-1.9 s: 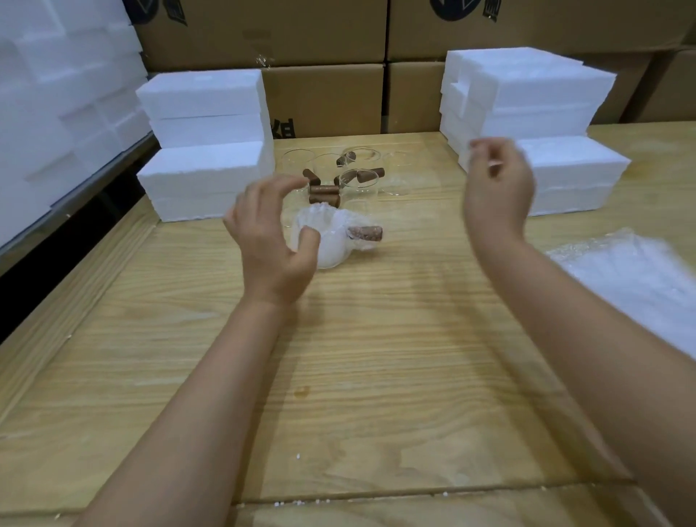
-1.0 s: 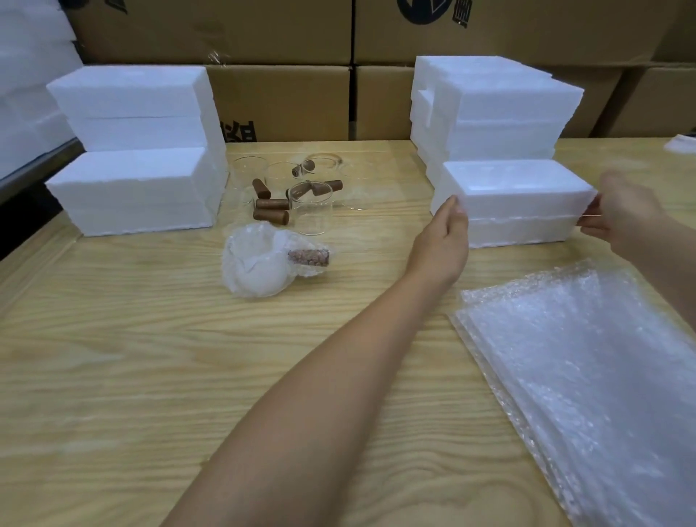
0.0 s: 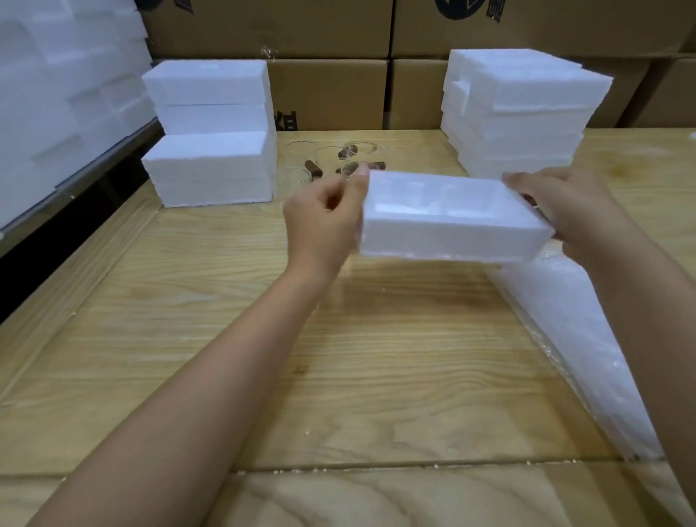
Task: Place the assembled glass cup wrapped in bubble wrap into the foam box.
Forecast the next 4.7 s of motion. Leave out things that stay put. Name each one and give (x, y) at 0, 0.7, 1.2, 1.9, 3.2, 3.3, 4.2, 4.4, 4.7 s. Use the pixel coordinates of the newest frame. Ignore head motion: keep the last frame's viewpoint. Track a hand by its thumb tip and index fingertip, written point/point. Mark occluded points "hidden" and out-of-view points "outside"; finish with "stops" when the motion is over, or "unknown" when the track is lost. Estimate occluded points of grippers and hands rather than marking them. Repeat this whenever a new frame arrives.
bubble-wrapped glass cup: (329, 223) (329, 223) (332, 220) (361, 207) (366, 218) (363, 216) (349, 265) (349, 272) (351, 275)
white foam box base: (451, 215) (367, 290) stops
white foam box lid: (466, 225) (447, 217) stops
left hand: (358, 166)/(350, 218) (281, 247)/(265, 256) (296, 231)/(314, 205) (312, 216)/(321, 192) (328, 200)/(329, 194) (322, 202)/(332, 192) (312, 275)/(317, 246) (311, 285)/(316, 261) (313, 290)/(316, 266)
right hand: (504, 173)/(517, 192) (433, 216)/(451, 242) (370, 226)/(369, 229) (392, 215)/(390, 188) (410, 187)/(421, 215) (404, 188)/(414, 211) (379, 266)/(398, 258) (378, 269)/(396, 263) (383, 278)/(398, 268)

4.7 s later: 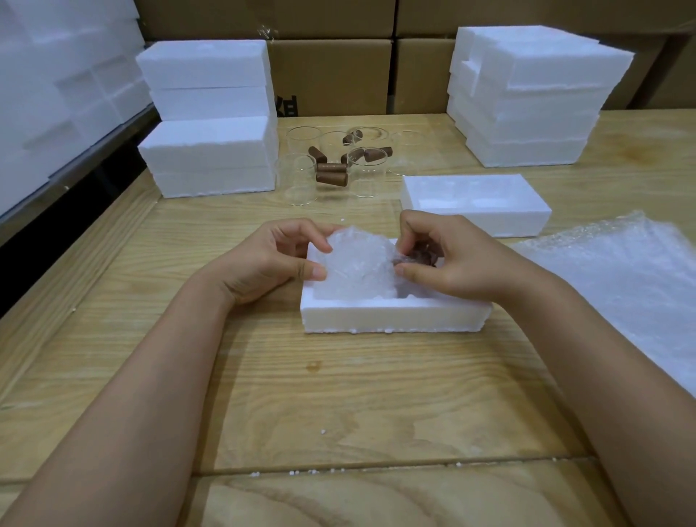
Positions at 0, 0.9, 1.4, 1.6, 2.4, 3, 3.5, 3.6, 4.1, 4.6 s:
bubble-wrapped glass cup: (362, 265) (375, 228) (375, 228) (375, 228) hidden hidden hidden hidden hidden hidden
white foam box base: (394, 294) (404, 252) (404, 255) (404, 255) (404, 255) (404, 255) (404, 274) (405, 273) (404, 268) (392, 237)
white foam box lid: (475, 202) (476, 193) (494, 153) (478, 67) (407, 194) (408, 217) (410, 220) (410, 220) (408, 214) (394, 190)
left hand: (323, 281)/(327, 257) (366, 283)/(338, 178) (363, 255)/(336, 179) (314, 193)/(308, 176) (329, 189)/(327, 178) (328, 187)/(328, 181) (322, 188)/(330, 196) (329, 188)/(334, 195) (346, 289)/(339, 190) (328, 241)/(329, 182)
right hand: (395, 269)/(411, 258) (483, 221)/(456, 203) (498, 182)/(484, 163) (481, 132)/(488, 109) (488, 161)/(464, 140) (466, 187)/(471, 164) (477, 178)/(487, 197) (493, 172)/(483, 196) (447, 280)/(467, 197) (455, 231)/(454, 168)

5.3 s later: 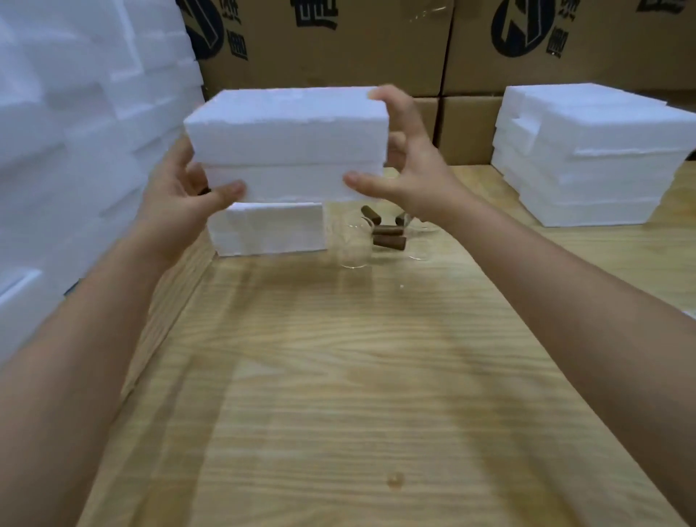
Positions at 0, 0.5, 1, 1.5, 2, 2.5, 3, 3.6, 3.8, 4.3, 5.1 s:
white foam box base: (294, 179) (260, 192) stops
white foam box lid: (289, 125) (255, 152) stops
glass cup with wooden handle: (425, 239) (425, 239) (425, 239) (425, 239) (424, 238) (462, 252) (461, 289) (458, 280) (442, 281) (451, 279) (462, 300)
left hand: (243, 190)/(223, 134) (222, 195)/(203, 146) (218, 190)/(148, 136) (405, 287)/(414, 268) (390, 279)/(393, 260) (449, 299)/(420, 245) (494, 312)/(454, 251) (481, 308)/(451, 255) (487, 313)/(440, 247) (475, 311)/(444, 253) (468, 335)/(468, 269)
right hand: (344, 180)/(367, 101) (300, 192)/(313, 135) (323, 166)/(382, 107) (514, 269)/(520, 269) (418, 242)/(422, 220) (448, 254)/(460, 257) (430, 301)/(454, 292) (478, 272)/(474, 269) (449, 287)/(468, 276) (493, 261)/(525, 257) (423, 294)/(481, 272)

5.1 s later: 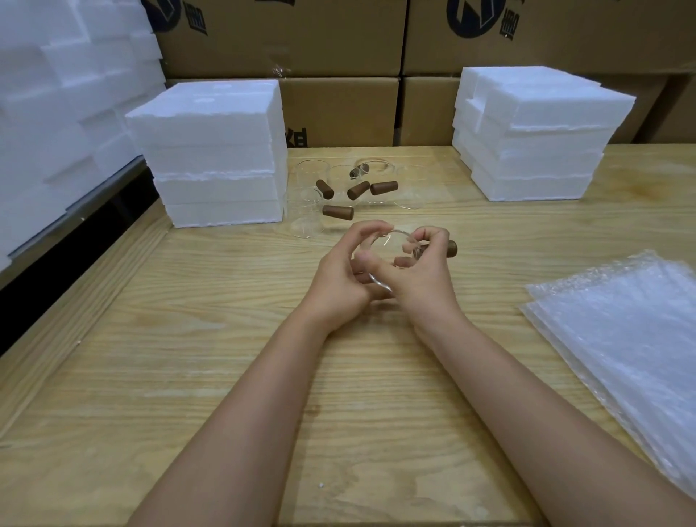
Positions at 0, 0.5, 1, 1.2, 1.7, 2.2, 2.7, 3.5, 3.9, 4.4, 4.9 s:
glass cup with wooden handle: (390, 259) (376, 249) (389, 257) (392, 262) (377, 251) (372, 242) (383, 235) (391, 252) (394, 258) (373, 244) (379, 248)
left hand: (397, 292)/(393, 229) (392, 285)/(377, 220) (399, 296)/(390, 228) (398, 296)/(395, 236) (382, 286)/(379, 223) (392, 282)/(376, 220) (403, 285)/(361, 190) (400, 278)/(388, 216) (399, 285)/(393, 221) (390, 278)/(373, 214) (396, 285)/(377, 217)
right hand: (353, 253)/(407, 232) (377, 266)/(393, 235) (405, 224)/(413, 248) (391, 224)/(417, 245) (353, 273)/(404, 226) (422, 225)/(422, 220) (436, 213)/(428, 237) (408, 214)/(414, 237) (368, 239)/(409, 233) (368, 261)/(384, 224) (401, 226)/(397, 247)

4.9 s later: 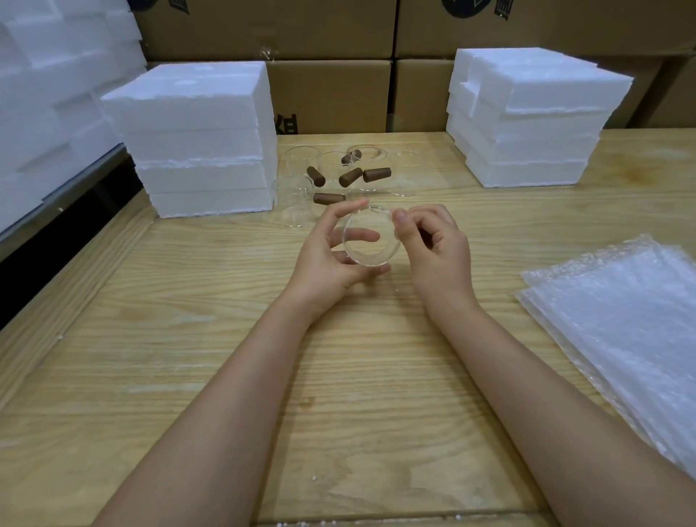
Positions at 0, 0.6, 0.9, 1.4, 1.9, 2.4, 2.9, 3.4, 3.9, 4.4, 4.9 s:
glass cup with wooden handle: (371, 235) (380, 238) (365, 233) (360, 229) (372, 233) (382, 236) (377, 236) (377, 228) (362, 220) (378, 207) (370, 206)
left hand: (389, 274)/(369, 204) (380, 268)/(377, 207) (378, 269)/(365, 204) (377, 269)/(362, 203) (391, 268)/(372, 199) (384, 271)/(378, 205) (393, 272)/(372, 208) (346, 191)/(362, 207) (341, 218)/(351, 211) (342, 204)/(360, 196) (371, 228)/(356, 188)
right hand: (394, 212)/(389, 234) (346, 252)/(393, 215) (354, 257)/(379, 214) (374, 238)/(381, 212) (383, 213)/(402, 212) (352, 236)/(406, 222) (422, 210)/(423, 215) (414, 209)/(424, 209) (355, 227)/(409, 217) (384, 213)/(397, 213) (399, 207)/(408, 212)

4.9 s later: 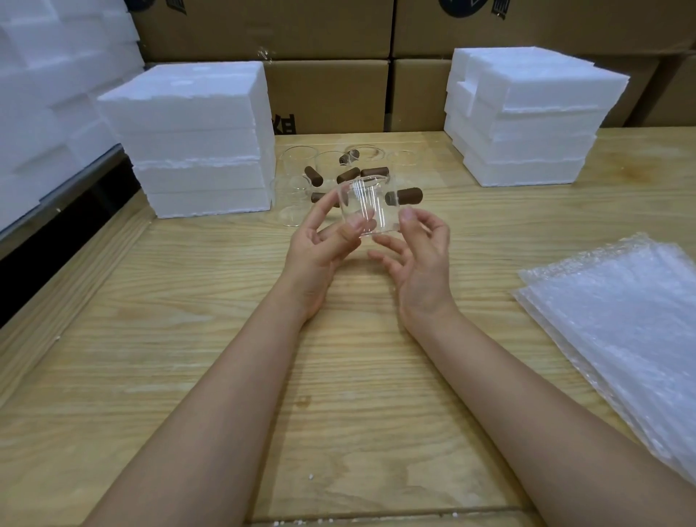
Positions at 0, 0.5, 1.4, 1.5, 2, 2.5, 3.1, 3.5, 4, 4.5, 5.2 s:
glass cup with wooden handle: (368, 205) (386, 213) (387, 219) (387, 217) (388, 208) (389, 217) (382, 213) (380, 217) (383, 221) (364, 227) (373, 225)
left hand: (368, 227)/(354, 188) (380, 224)/(354, 185) (381, 244)/(369, 200) (379, 244)/(366, 205) (376, 231)/(369, 218) (378, 240)/(364, 216) (367, 222)/(376, 237) (372, 223)/(377, 224) (364, 212)/(372, 206) (373, 224)/(360, 208) (394, 255)/(360, 210)
right hand: (396, 206)/(406, 212) (388, 207)/(407, 211) (382, 209)/(414, 204) (384, 208)/(411, 203) (418, 197)/(386, 204) (385, 207)/(415, 197) (409, 200)/(380, 202) (400, 205)/(396, 208) (397, 206)/(376, 212) (453, 204)/(414, 201) (435, 201)/(414, 223)

